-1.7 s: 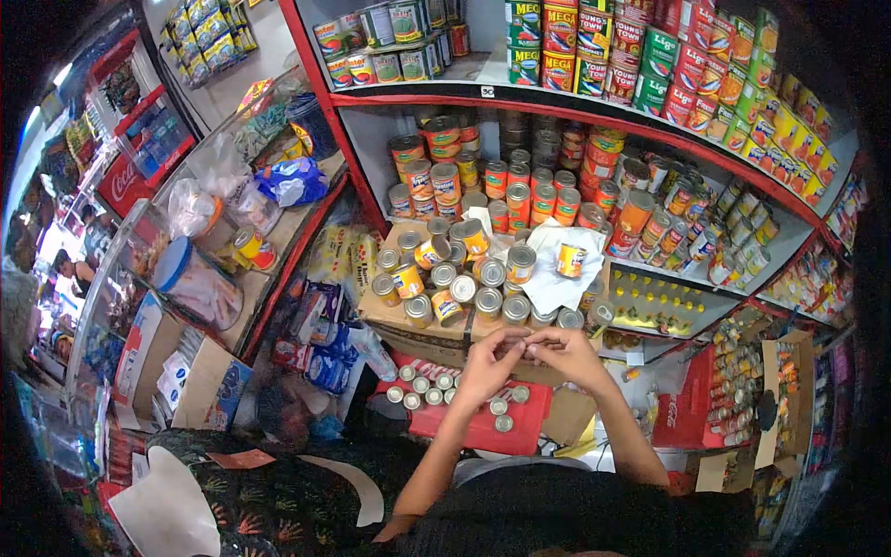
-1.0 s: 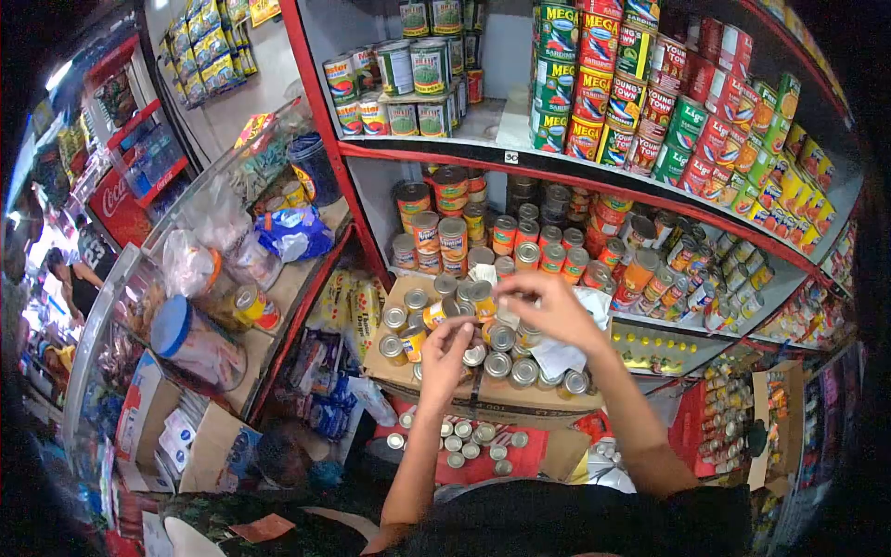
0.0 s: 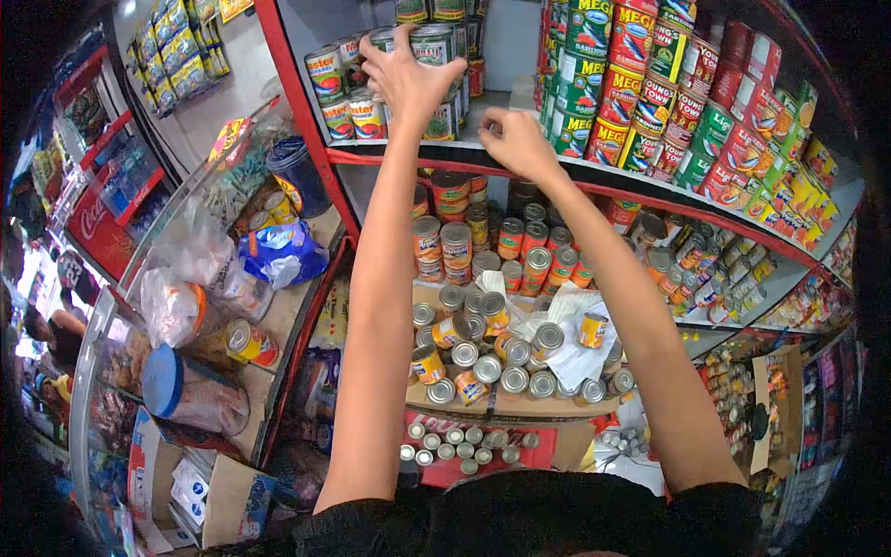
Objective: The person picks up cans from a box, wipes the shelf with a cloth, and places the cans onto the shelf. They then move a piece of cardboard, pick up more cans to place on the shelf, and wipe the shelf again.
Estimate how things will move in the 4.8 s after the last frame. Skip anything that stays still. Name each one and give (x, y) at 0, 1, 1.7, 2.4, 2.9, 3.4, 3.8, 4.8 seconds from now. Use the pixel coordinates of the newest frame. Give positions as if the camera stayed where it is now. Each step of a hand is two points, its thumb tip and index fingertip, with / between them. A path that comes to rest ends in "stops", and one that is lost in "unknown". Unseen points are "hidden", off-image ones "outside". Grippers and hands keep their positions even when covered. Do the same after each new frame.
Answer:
pair of green-label cans: (416, 49) (378, 228) (393, 244) (568, 370) (637, 457) (620, 474) (619, 474) (577, 460)
pair of green-label cans: hidden (412, 63) (404, 66) (657, 346) (681, 461) (644, 498) (652, 487) (594, 446)
left hand: (457, 60)/(409, 25) (321, 218)/(355, 198) (336, 231)/(376, 211) (548, 346)/(583, 337) (646, 439)/(650, 438) (631, 464)/(628, 464) (626, 456)/(628, 458) (581, 447)/(580, 446)
right hand: (486, 131)/(487, 128) (372, 45)/(406, 15) (364, 42)/(394, 10) (682, 316)/(660, 314) (701, 449)/(688, 446) (665, 483)/(649, 485) (668, 472)/(653, 475) (612, 439)/(606, 437)

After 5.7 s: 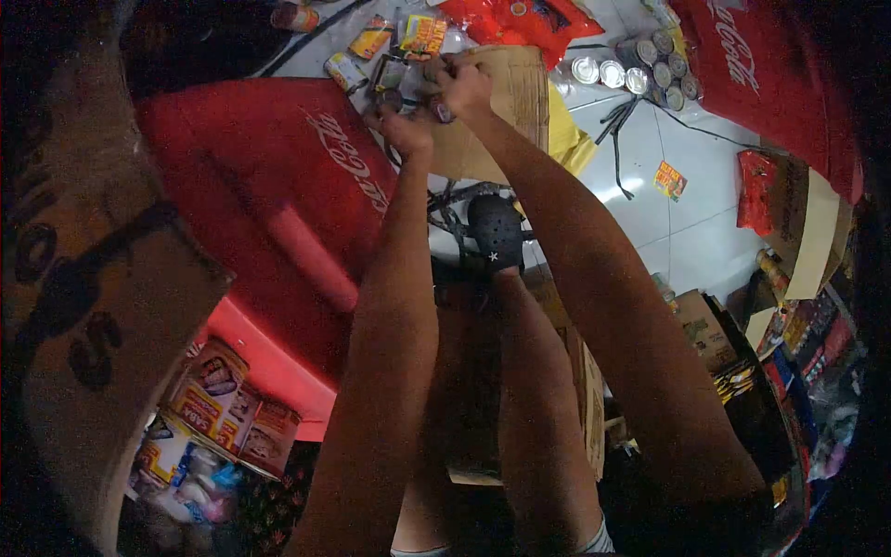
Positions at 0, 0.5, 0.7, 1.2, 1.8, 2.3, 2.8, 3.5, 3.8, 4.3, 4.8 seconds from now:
pair of green-label cans: (437, 95) (407, 118) stops
white can with teal lid: (345, 74) (354, 68) (358, 66) (482, 25) hidden hidden hidden hidden hidden hidden hidden
left hand: (420, 106)/(385, 94) (362, 75)/(343, 49) (349, 83)/(344, 52) (491, 85)/outside unknown
right hand: (435, 70)/(447, 51) (489, 123)/(487, 108) (524, 193)/(518, 183) (568, 134)/(559, 103) unknown

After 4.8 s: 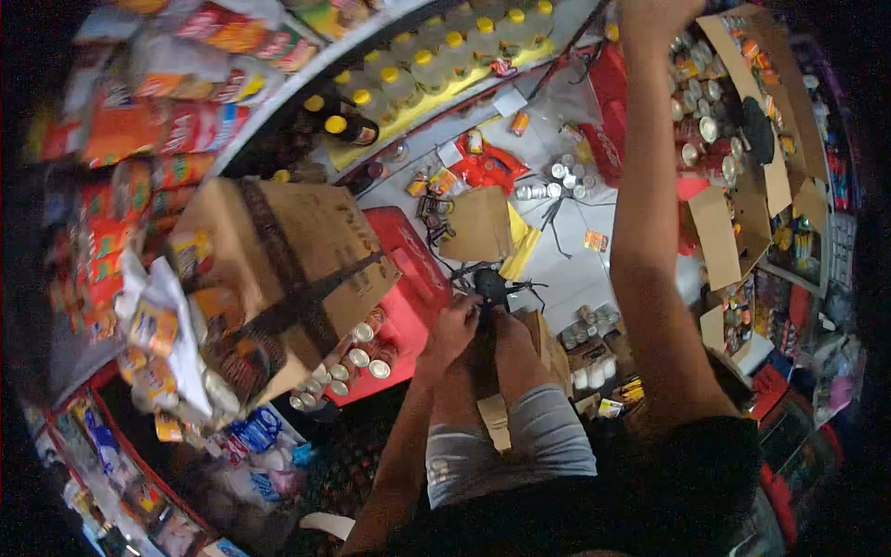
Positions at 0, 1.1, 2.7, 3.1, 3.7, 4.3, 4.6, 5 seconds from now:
left hand: (474, 315)/(479, 298) (457, 230)/(457, 227) (335, 386)/(338, 384) (311, 392)/(313, 391) unknown
right hand: outside (478, 155)/(472, 154) (355, 435)/(350, 424) (244, 472)/(239, 458) unknown

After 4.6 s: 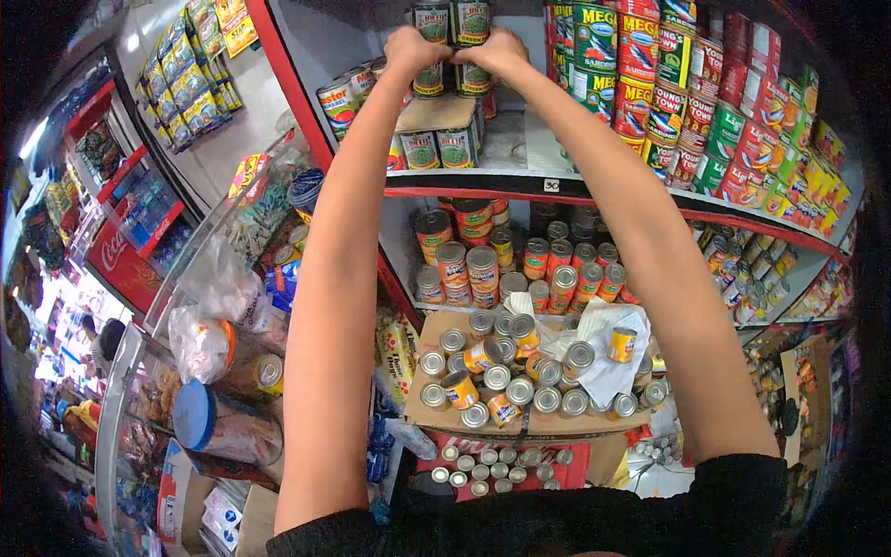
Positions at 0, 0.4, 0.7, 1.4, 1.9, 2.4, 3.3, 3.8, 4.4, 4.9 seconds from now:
stacked pair of green-label cans: (430, 49) (446, 43) (554, 159) (645, 443) (594, 441) hidden hidden hidden hidden hidden
stacked pair of green-label cans: (472, 47) (509, 75) (665, 289) (671, 446) (615, 440) hidden hidden hidden hidden hidden
stacked pair of green-label cans: hidden hidden hidden hidden hidden hidden (465, 60) (427, 44) stops
stacked pair of green-label cans: hidden hidden hidden hidden hidden hidden (496, 57) (457, 40) (468, 41) (475, 46)
left hand: (452, 55)/(416, 44) (463, 53)/(425, 45) (554, 149)/(509, 122) (644, 457)/(637, 447) (597, 448)/(588, 442) (623, 443)/(621, 446) (543, 116)/(528, 102) (434, 31)/(415, 33) (435, 51)/(418, 38) (438, 32)/(405, 18)
right hand: (453, 57)/(480, 42) (488, 95)/(511, 71) (650, 284)/(667, 225) (658, 452)/(669, 443) (611, 450)/(617, 448) (616, 447)/(614, 444) (534, 102)/(521, 86) (460, 51)/(473, 43) (448, 44)/(475, 32) (472, 40)/(505, 27)

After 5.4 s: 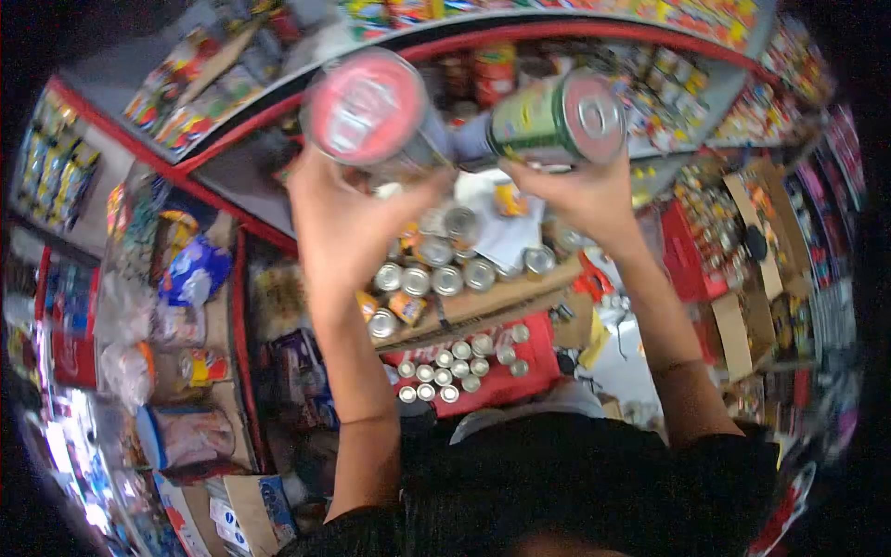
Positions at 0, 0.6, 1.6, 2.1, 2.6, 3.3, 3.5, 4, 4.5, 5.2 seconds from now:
stacked pair of green-label cans: (379, 118) (646, 281) hidden hidden hidden hidden hidden hidden hidden hidden
stacked pair of green-label cans: (543, 124) (667, 295) hidden hidden hidden hidden hidden hidden hidden hidden
stacked pair of green-label cans: hidden hidden hidden hidden hidden (219, 1) outside outside (199, 18) (607, 210)
stacked pair of green-label cans: hidden hidden hidden hidden hidden outside outside outside outside (651, 243)
left hand: (437, 178)/(397, 138) (646, 305)/(637, 284) (579, 316)/(576, 316) (622, 263)/(625, 256) (387, 173)/(383, 155) outside/(220, 2) outside outside outside/(179, 10) (583, 254)/(577, 198)
right hand: (509, 172)/(519, 133) (648, 306)/(662, 287) (580, 314)/(583, 312) (630, 257)/(626, 248) (406, 158)/(383, 139) outside outside outside outside (611, 271)/(633, 226)

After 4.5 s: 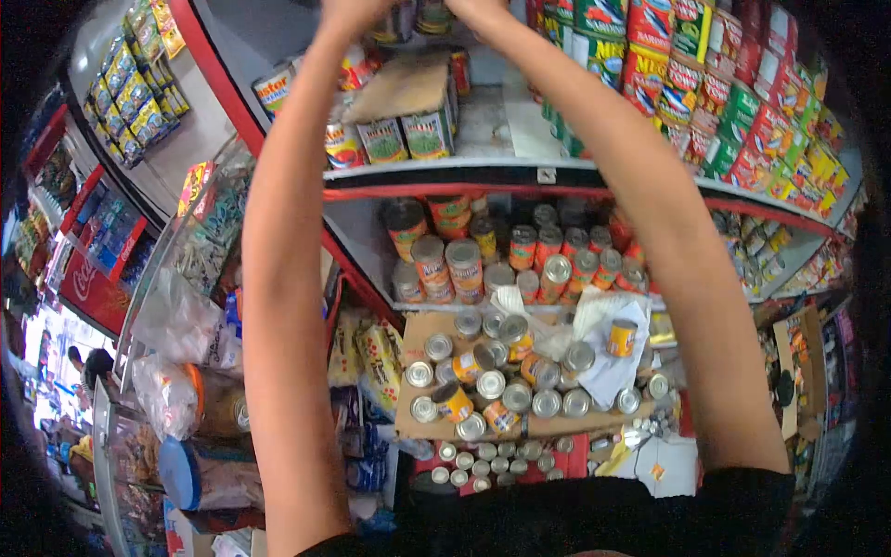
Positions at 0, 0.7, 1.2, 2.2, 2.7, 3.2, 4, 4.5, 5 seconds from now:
stacked pair of green-label cans: (394, 19) (720, 395) (662, 431) hidden hidden hidden hidden hidden hidden
stacked pair of green-label cans: (433, 15) (734, 419) (676, 443) hidden hidden hidden hidden hidden hidden
flat cardboard strip: (401, 88) (401, 88) (401, 88) (401, 88) (401, 88) (401, 88) (467, 48) (547, 351) (569, 327)
left hand: outside (693, 426)/(706, 383) (660, 445)/(658, 428) (619, 434)/(619, 432) (705, 417)/(713, 408) (532, 238)/(535, 216) (458, 96)/(479, 64) (416, 128)/(404, 94) (429, 127)/(393, 84)
right hand: outside (701, 437)/(727, 404) (668, 450)/(677, 439) (617, 439)/(618, 434) (703, 418)/(709, 405) (587, 292)/(575, 260) (479, 40)/(486, 15) (617, 366)/(615, 335) (621, 338)/(614, 312)

